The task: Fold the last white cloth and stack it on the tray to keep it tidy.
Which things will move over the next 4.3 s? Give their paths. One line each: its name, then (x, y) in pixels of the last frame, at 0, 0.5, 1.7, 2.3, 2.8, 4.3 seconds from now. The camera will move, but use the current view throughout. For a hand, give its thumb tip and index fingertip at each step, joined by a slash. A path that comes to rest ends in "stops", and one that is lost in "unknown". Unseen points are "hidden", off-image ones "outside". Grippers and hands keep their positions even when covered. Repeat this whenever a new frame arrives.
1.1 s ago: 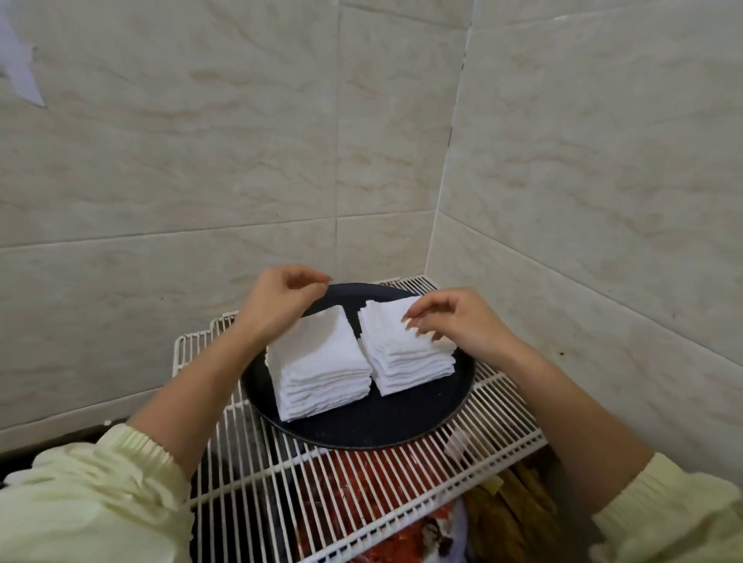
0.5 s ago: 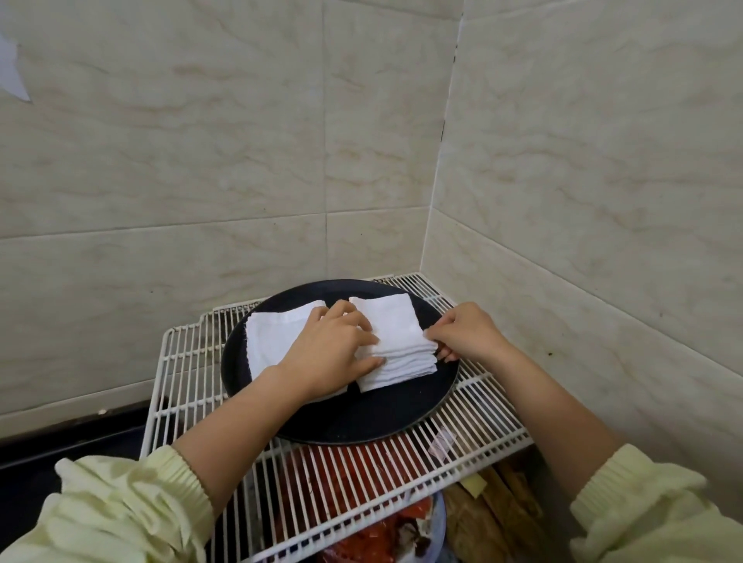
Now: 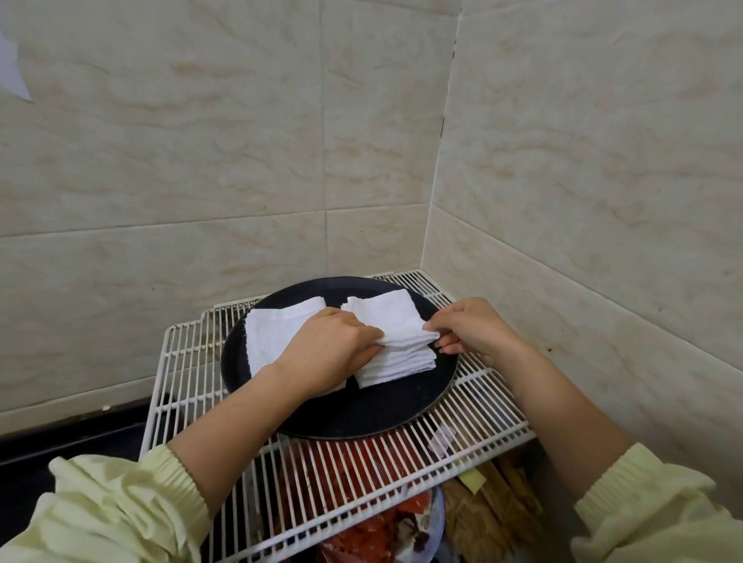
stack of folded white cloths: (280, 338) (280, 338) (280, 338) (280, 338) (280, 338) (270, 357)
left hand: (381, 343)/(372, 349) (384, 297)/(342, 299) (376, 330)/(359, 295) (382, 395)/(365, 344) (336, 348)/(302, 284) (270, 335)/(264, 300)
right hand: (426, 326)/(429, 326) (427, 293)/(421, 304) (395, 315)/(386, 298) (358, 279)/(363, 315) (322, 259)/(321, 283) (311, 334)/(306, 298)

